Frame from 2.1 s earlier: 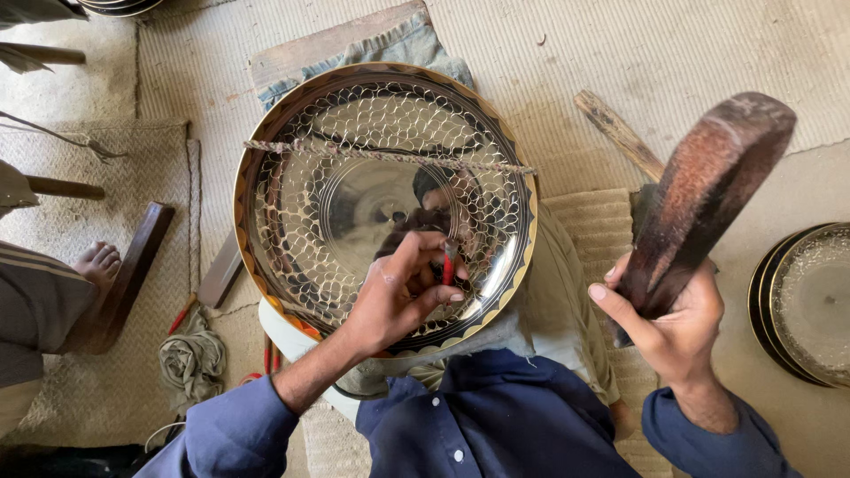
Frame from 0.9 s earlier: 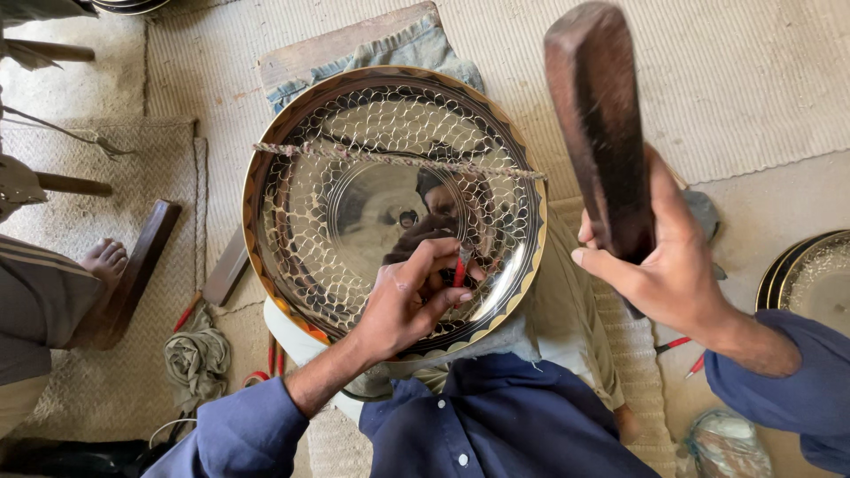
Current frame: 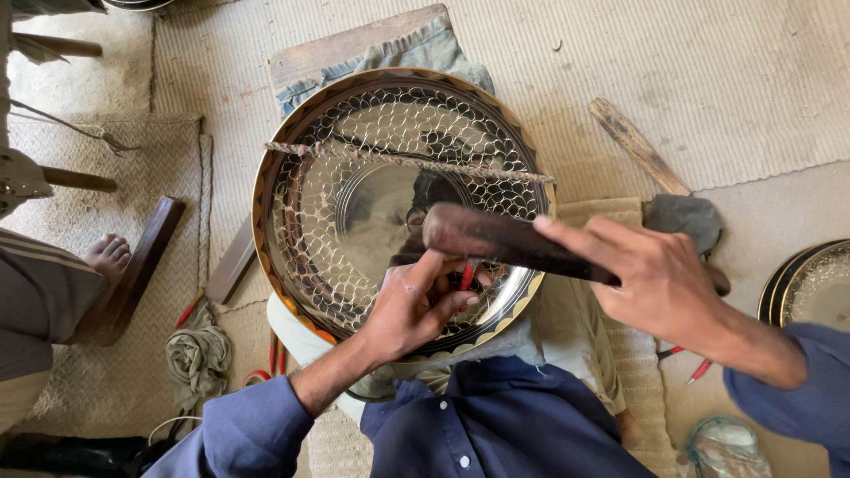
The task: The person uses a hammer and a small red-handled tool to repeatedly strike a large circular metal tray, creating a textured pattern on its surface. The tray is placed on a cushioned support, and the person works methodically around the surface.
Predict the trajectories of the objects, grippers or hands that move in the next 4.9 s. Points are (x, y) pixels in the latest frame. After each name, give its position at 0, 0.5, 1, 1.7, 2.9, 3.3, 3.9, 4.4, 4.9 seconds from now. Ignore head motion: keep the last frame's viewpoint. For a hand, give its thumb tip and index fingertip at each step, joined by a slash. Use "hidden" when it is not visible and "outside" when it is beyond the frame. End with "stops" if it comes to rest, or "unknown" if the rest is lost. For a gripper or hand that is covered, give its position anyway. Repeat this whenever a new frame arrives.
dark wooden mallet stick: (558, 252) (556, 235) (561, 258) (565, 256) (555, 223) (561, 254) (586, 195) (592, 197) (569, 268)
right hand: (588, 266)/(542, 214) (596, 279)/(578, 194) (616, 280)/(570, 229) (599, 302)/(591, 230) (580, 279)/(581, 196) (603, 274)/(557, 222) (580, 265)/(590, 187) (585, 275)/(607, 186) (601, 285)/(562, 231)

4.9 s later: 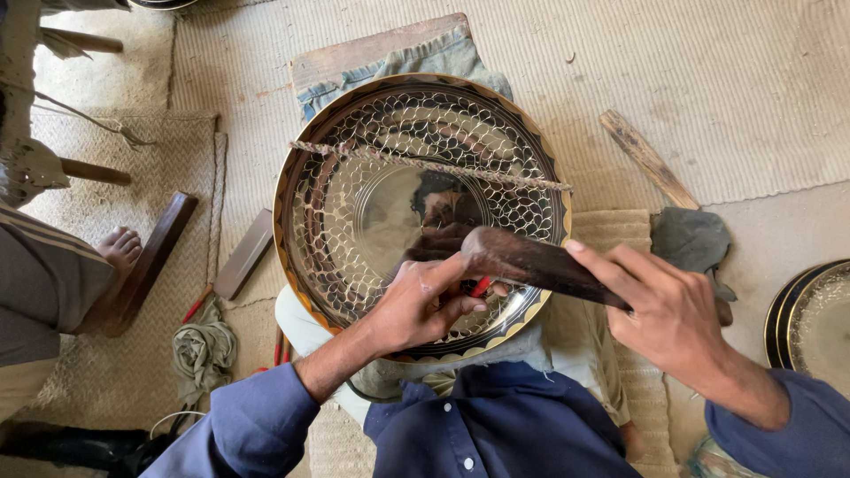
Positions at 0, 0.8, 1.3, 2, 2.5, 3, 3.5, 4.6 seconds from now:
dark wooden mallet stick: (578, 275) (575, 279) (574, 270) (582, 266) (628, 290) (716, 245) (568, 248) (605, 211)
small red-handled chisel: (482, 285) (483, 288) (486, 286) (489, 288) (467, 265) (479, 268) stops
left hand: (482, 308)/(493, 265) (482, 309)/(494, 271) (481, 309)/(496, 268) (480, 310)/(495, 269) (467, 287)/(471, 242) (474, 292)/(483, 248) (472, 292)/(480, 242) (470, 286)/(483, 240)
right hand: (609, 293)/(572, 238) (613, 307)/(587, 255) (597, 308)/(605, 244) (594, 296)/(609, 232) (559, 316)/(583, 285) (627, 310)/(706, 249) (604, 299)/(599, 231) (603, 273)/(632, 191)

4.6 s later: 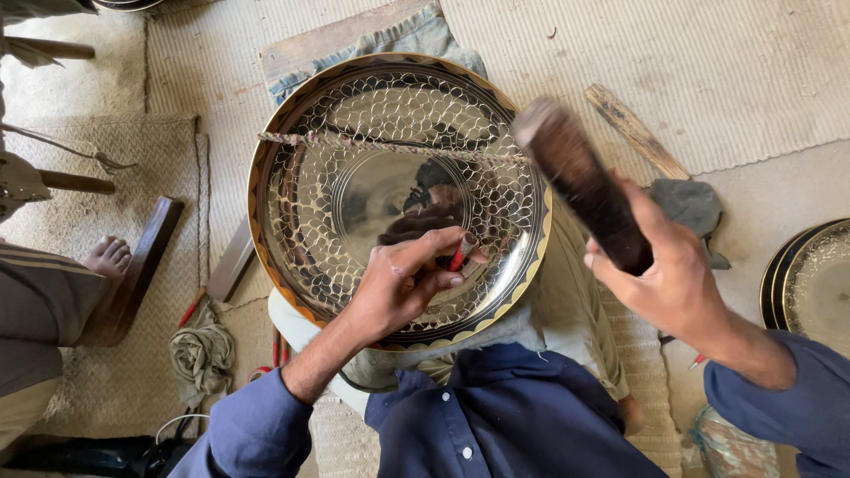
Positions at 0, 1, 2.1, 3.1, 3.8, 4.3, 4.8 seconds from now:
dark wooden mallet stick: (588, 190) (560, 245) (641, 227) (757, 156) (541, 222) (562, 184) (565, 171)
left hand: (456, 276)/(465, 228) (459, 283)/(466, 251) (460, 278)/(458, 234) (462, 270)/(459, 229) (467, 268)/(464, 230) (463, 271)/(460, 231) (462, 268)/(459, 220)
right hand: (590, 254)/(614, 168) (597, 255)/(549, 208) (583, 290)/(624, 256) (641, 234)/(702, 192) (587, 240)/(554, 189) (586, 241)/(574, 169) (585, 232)/(599, 144)

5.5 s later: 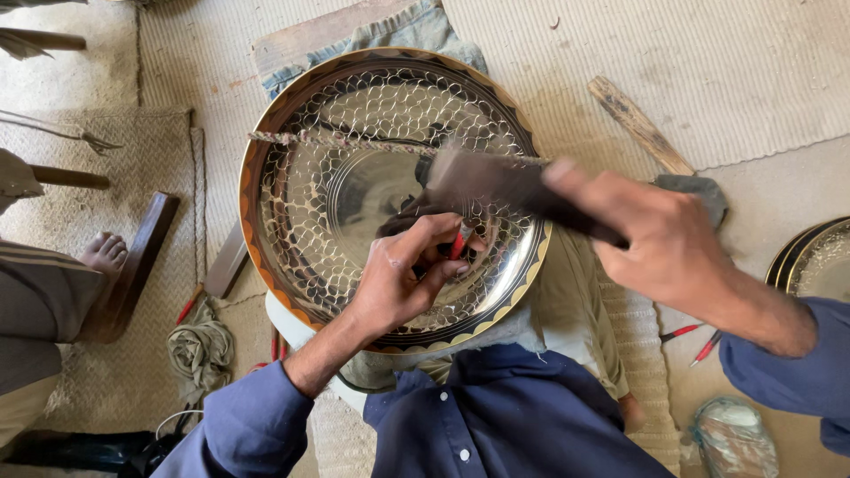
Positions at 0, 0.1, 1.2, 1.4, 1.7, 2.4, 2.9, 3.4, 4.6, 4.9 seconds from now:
dark wooden mallet stick: (538, 197) (539, 199) (558, 220) (550, 200) (550, 210) (585, 164) (552, 191) (550, 206) (642, 237) (569, 255)
small red-handled chisel: (458, 243) (459, 245) (460, 245) (458, 243) (458, 248) (461, 249) (460, 249) (462, 251) (484, 266) (481, 268)
left hand: (460, 263)/(459, 221) (458, 268)/(456, 223) (460, 269)/(464, 227) (454, 264)/(454, 220) (458, 269)/(459, 226) (456, 273)/(457, 230) (455, 274)/(458, 230) (456, 274)/(460, 231) (485, 294)/(493, 249) (485, 290)/(495, 252)
right hand: (586, 230)/(572, 155) (591, 232)/(562, 170) (598, 233)/(551, 182) (591, 228)/(577, 151) (591, 233)/(558, 172) (582, 249)/(575, 165) (586, 243)/(586, 161) (587, 240)/(587, 167) (614, 281)/(628, 243) (602, 278)/(597, 221)

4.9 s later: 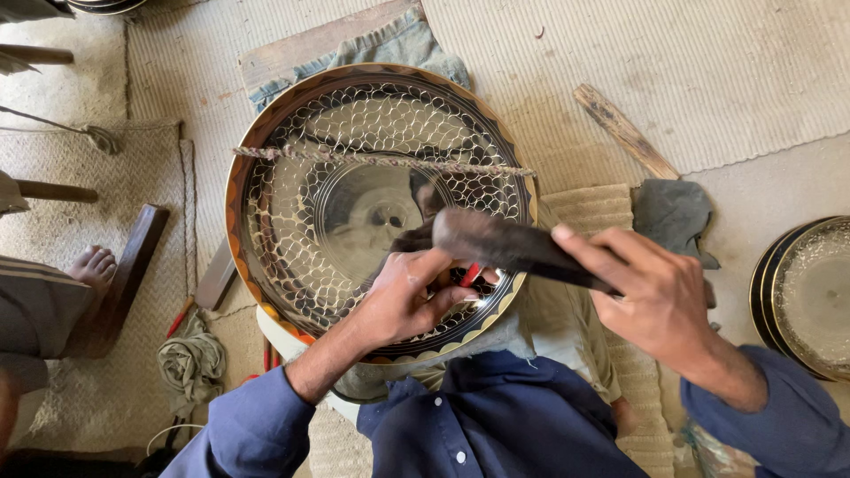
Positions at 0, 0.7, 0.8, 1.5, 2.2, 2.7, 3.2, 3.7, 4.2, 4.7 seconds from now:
dark wooden mallet stick: (558, 259) (557, 255) (621, 188) (603, 192) (555, 229) (721, 152) (589, 161) (538, 225) (542, 234) (741, 157)
small red-handled chisel: (471, 274) (475, 274) (477, 270) (474, 269) (464, 256) (466, 261) (468, 257) (468, 260) (457, 259) (461, 260)
left hand: (476, 295)/(485, 257) (477, 297)/(484, 259) (471, 295)/(480, 249) (474, 294)/(482, 251) (466, 281)/(467, 238) (465, 286)/(461, 243) (467, 282)/(464, 240) (464, 284)/(463, 241) (466, 275)/(463, 236) (462, 283)/(454, 242)
right hand: (591, 281)/(584, 226) (593, 272)/(583, 213) (589, 266)/(603, 196) (594, 262)/(603, 190) (585, 275)/(578, 203) (602, 245)/(661, 170) (585, 254)/(572, 180) (587, 249)/(576, 177) (592, 264)/(565, 205) (620, 244)/(707, 170)

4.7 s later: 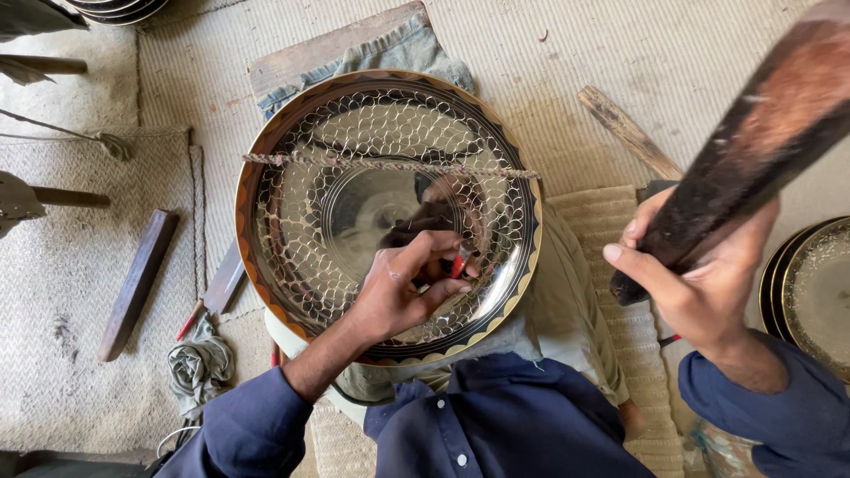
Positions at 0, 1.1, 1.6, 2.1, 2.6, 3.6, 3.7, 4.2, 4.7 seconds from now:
dark wooden mallet stick: (737, 159) (547, 235) (535, 223) (553, 206) (574, 248) (611, 235) (664, 224) (569, 265) (556, 252)
small red-handled chisel: (461, 263) (461, 265) (463, 263) (463, 264) (461, 271) (466, 280) stops
left hand: (462, 286)/(454, 246) (465, 285)/(468, 248) (468, 287)/(466, 246) (463, 287)/(461, 242) (460, 292)/(466, 255) (467, 309)/(468, 260) (465, 309)/(467, 257) (465, 313)/(474, 263) (468, 310)/(468, 258)
right hand: (618, 247)/(703, 173) (585, 250)/(553, 195) (581, 256)/(559, 192) (589, 259)/(565, 195) (618, 254)/(561, 215) (578, 301)/(616, 236) (597, 296)/(654, 229) (606, 291)/(571, 228) (603, 292)/(575, 223)

